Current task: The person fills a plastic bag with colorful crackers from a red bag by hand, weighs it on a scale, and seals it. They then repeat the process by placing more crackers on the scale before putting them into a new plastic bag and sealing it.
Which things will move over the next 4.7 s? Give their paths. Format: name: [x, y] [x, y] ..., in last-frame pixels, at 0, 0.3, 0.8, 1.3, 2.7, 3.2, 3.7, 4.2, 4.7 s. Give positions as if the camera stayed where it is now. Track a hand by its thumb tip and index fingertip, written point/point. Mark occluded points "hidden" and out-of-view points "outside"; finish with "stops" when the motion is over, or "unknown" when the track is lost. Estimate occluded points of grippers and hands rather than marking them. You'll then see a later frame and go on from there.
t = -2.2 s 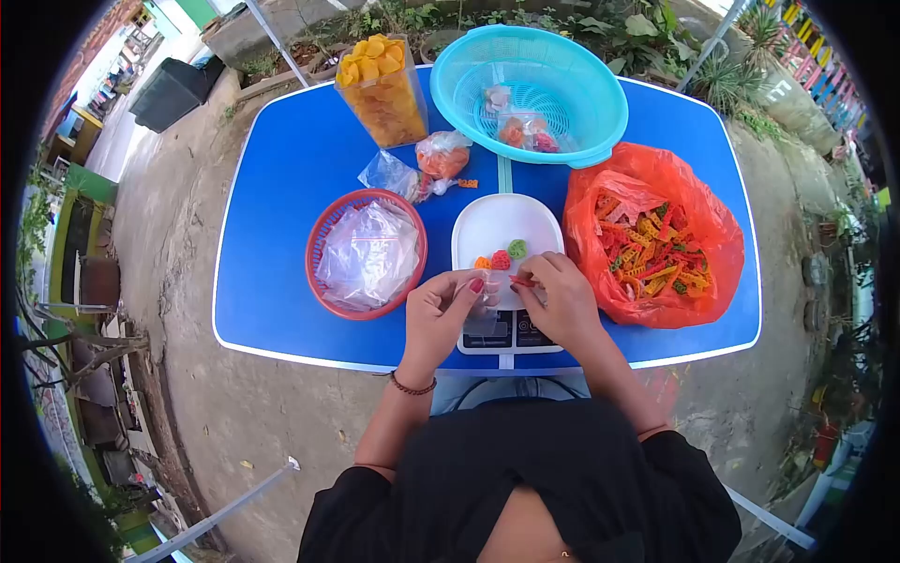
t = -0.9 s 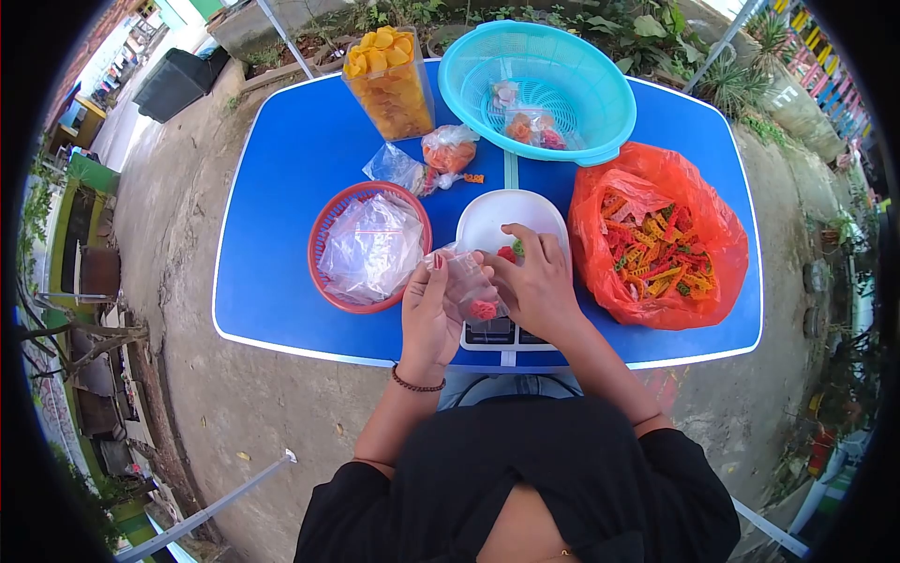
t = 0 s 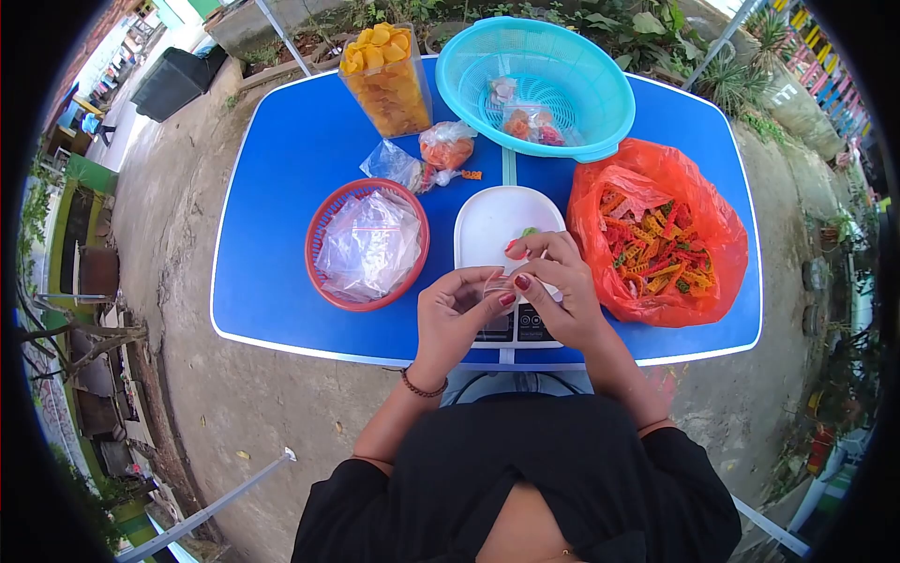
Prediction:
small clear zip bag: [491, 296] [477, 282] [491, 297] [499, 298] [502, 299] [500, 300] [504, 299] [509, 298] [511, 295]
round red cracker: [490, 309] [493, 310] [487, 327] hidden hidden hidden hidden hidden hidden
round green cracker: [530, 234] [530, 243] [529, 256] [507, 280] [505, 307] [505, 308] [510, 305] [517, 302] hidden
round red cracker: [515, 249] [515, 249] [515, 249] [515, 249] [510, 269] hidden hidden hidden hidden
left hand: [504, 294]/[498, 271] [462, 265]/[474, 249] [496, 288]/[492, 271] [509, 297]/[501, 275] [502, 289]/[506, 271] [490, 275]/[508, 270] [492, 278]/[508, 267] [488, 287]/[493, 275] [492, 290]/[488, 285]
right hand: [520, 276]/[514, 273] [536, 254]/[524, 234] [532, 264]/[531, 241] [529, 282]/[519, 274] [525, 278]/[526, 268] [514, 294]/[514, 272] [505, 305]/[508, 283] [529, 286]/[534, 280] [534, 291]/[537, 286]

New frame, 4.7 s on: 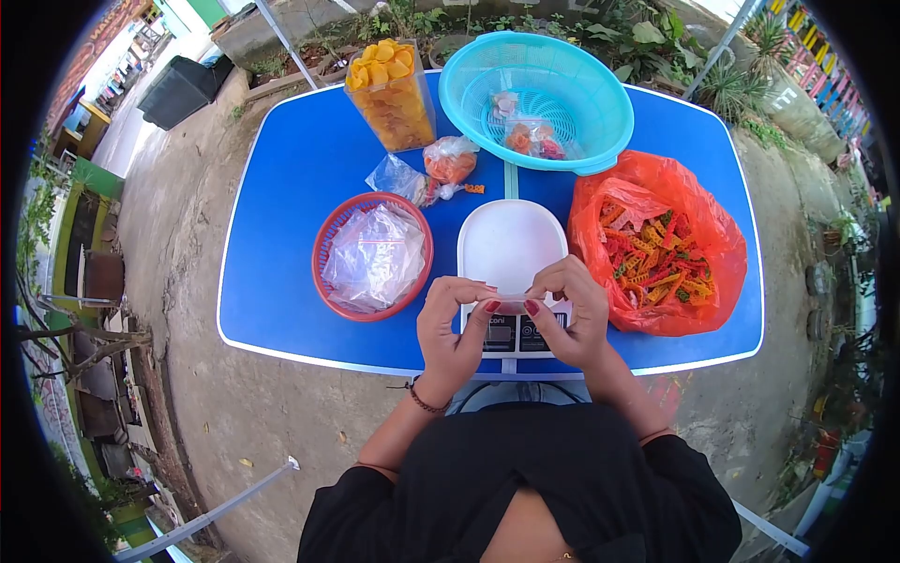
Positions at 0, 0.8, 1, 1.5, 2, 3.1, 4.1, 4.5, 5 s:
small clear zip bag: [512, 305] [512, 307] [512, 308] [522, 314] [519, 283] [556, 136] hidden hidden hidden
small clear zip bag: hidden hidden hidden hidden hidden hidden hidden [369, 246] [455, 234]
left hand: [493, 301]/[490, 296] [502, 306]/[497, 303] [506, 309]/[502, 305] [506, 315]/[509, 310] [512, 310]/[494, 268] [556, 170]/[552, 137] [377, 268]/[364, 238] [372, 264]/[350, 232] [447, 243]/[449, 232]
right hand: [534, 302]/[536, 296] [525, 308]/[529, 302] [529, 309]/[531, 305] [535, 315]/[545, 311] [536, 306]/[548, 272] [578, 160]/[572, 138] [398, 253]/[385, 242] [388, 246]/[376, 236] [472, 239]/[471, 228]

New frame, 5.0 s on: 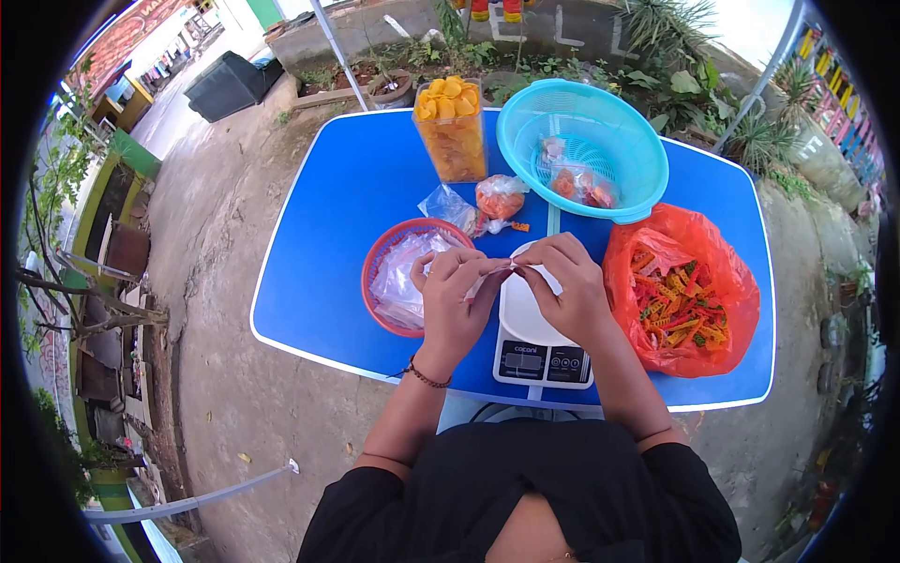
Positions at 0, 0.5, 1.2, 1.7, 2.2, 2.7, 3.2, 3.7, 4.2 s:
small clear zip bag: [509, 266] [629, 314] [642, 321] [641, 330] [639, 346] [637, 351] [638, 349] [638, 350] [641, 343]
left hand: [500, 274]/[504, 263] [624, 317]/[634, 309] [638, 326]/[639, 319] [637, 336]/[635, 331] [631, 349]/[629, 347] [630, 351]/[629, 350] [635, 351]/[631, 349] stops
right hand: [524, 272]/[525, 262] [639, 321]/[648, 315] [655, 293]/[653, 273] [680, 309]/[673, 296] [641, 316]/[641, 295] [691, 301]/[691, 295] [664, 313]/[663, 305] [660, 330]/[657, 316] [662, 319]/[660, 308]

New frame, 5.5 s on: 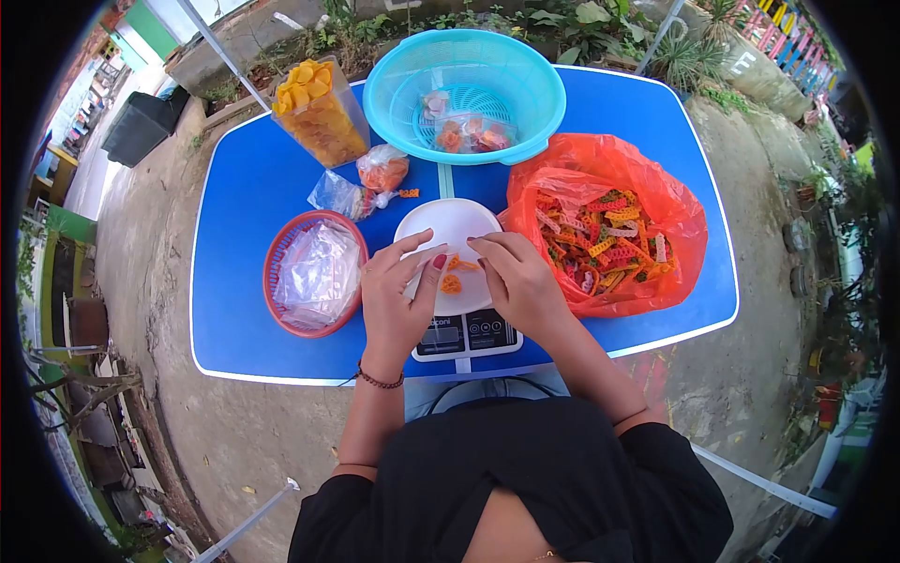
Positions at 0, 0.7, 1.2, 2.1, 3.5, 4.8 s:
small clear zip bag: [426, 267] [577, 307] [590, 302] [586, 304] [579, 294] [393, 273]
left hand: [439, 261]/[442, 248] [568, 315]/[574, 307] [583, 309]/[586, 300] [578, 309]/[579, 303] [571, 302]/[574, 292] [392, 265]/[401, 255]
right hand: [490, 262]/[474, 244] [570, 272]/[565, 256] [596, 251]/[594, 224] [594, 249]/[589, 233] [612, 232]/[611, 218] [469, 259]/[455, 238]

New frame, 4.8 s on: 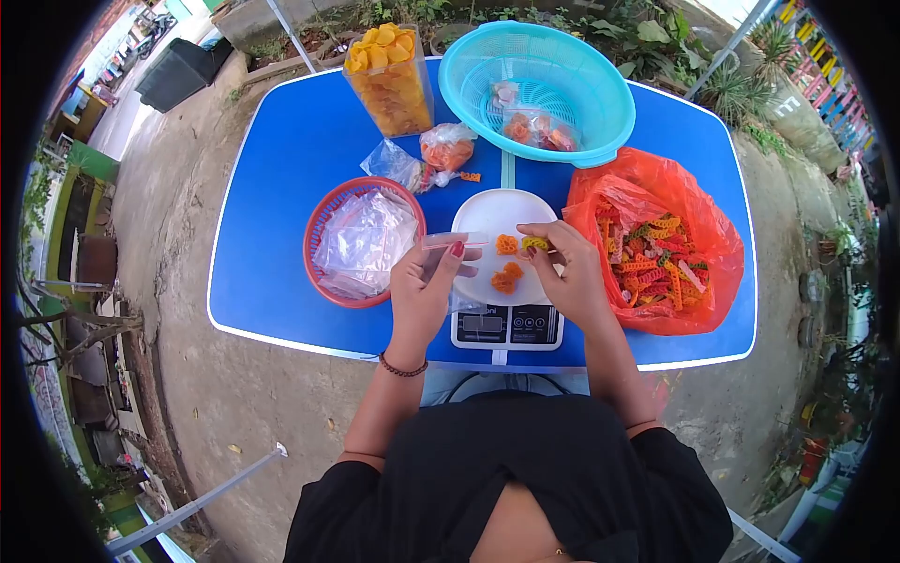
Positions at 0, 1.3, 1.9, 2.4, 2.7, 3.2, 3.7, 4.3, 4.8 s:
small clear zip bag: [457, 253] [502, 278] [464, 266] [476, 275] [489, 276] [478, 271] [493, 279] [478, 279] [492, 282]
round orange cracker: [502, 281] [502, 281] [499, 274] [505, 262] [502, 279] [481, 281] [481, 288] [481, 297] [478, 297]
round orange cracker: [506, 245] [506, 245] [506, 245] [506, 245] [506, 245] [506, 245] [506, 245] [515, 240] [502, 266]
left hand: [458, 245]/[467, 237] [494, 290]/[499, 260] [470, 269]/[470, 251] [488, 282]/[480, 263] [496, 282]/[489, 258] [476, 262]/[483, 248] [503, 287]/[496, 260] [480, 267]/[482, 254] [504, 284]/[496, 260]
right hand: [531, 252]/[521, 230] [534, 285]/[533, 270] [515, 276]/[510, 267] [518, 265]/[520, 254] [528, 273]/[517, 264] [533, 263]/[524, 253] [525, 268]/[521, 254] [527, 246]/[518, 232] [522, 259]/[521, 251]

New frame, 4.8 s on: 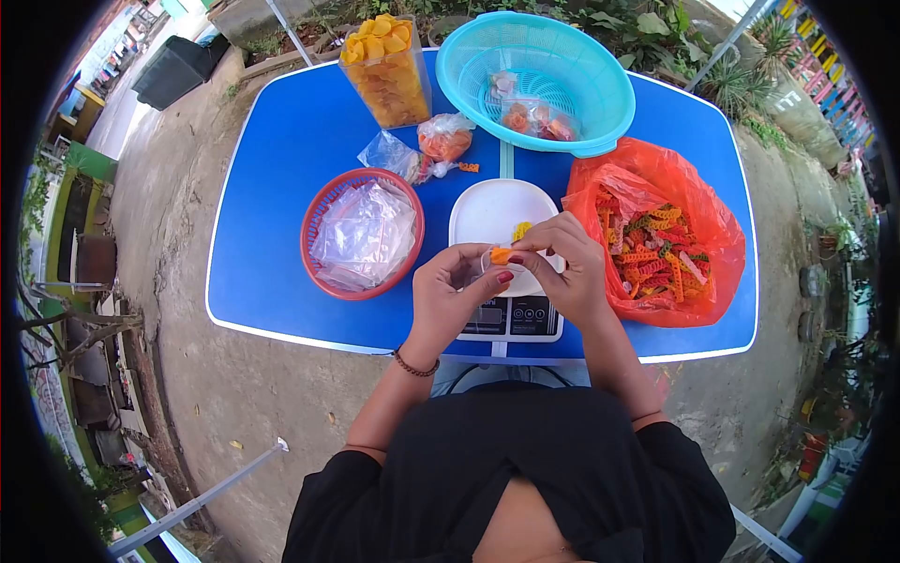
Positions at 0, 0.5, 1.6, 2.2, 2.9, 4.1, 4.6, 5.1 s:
round yellow cracker: [522, 231] [521, 240] hidden [489, 275] [487, 280] hidden hidden hidden
left hand: [503, 275]/[494, 250] [465, 245]/[480, 234] [488, 265]/[500, 252] [478, 258]/[494, 242] [474, 270]/[476, 264] [474, 269]/[468, 264] [481, 277]/[480, 273] [478, 273]/[473, 266]
right hand: [521, 249]/[521, 241] [531, 249]/[524, 228] [509, 273]/[513, 260] [516, 263]/[518, 248] [524, 270]/[530, 267] [513, 275]/[520, 271] [506, 279]/[505, 274] [510, 275]/[521, 275]

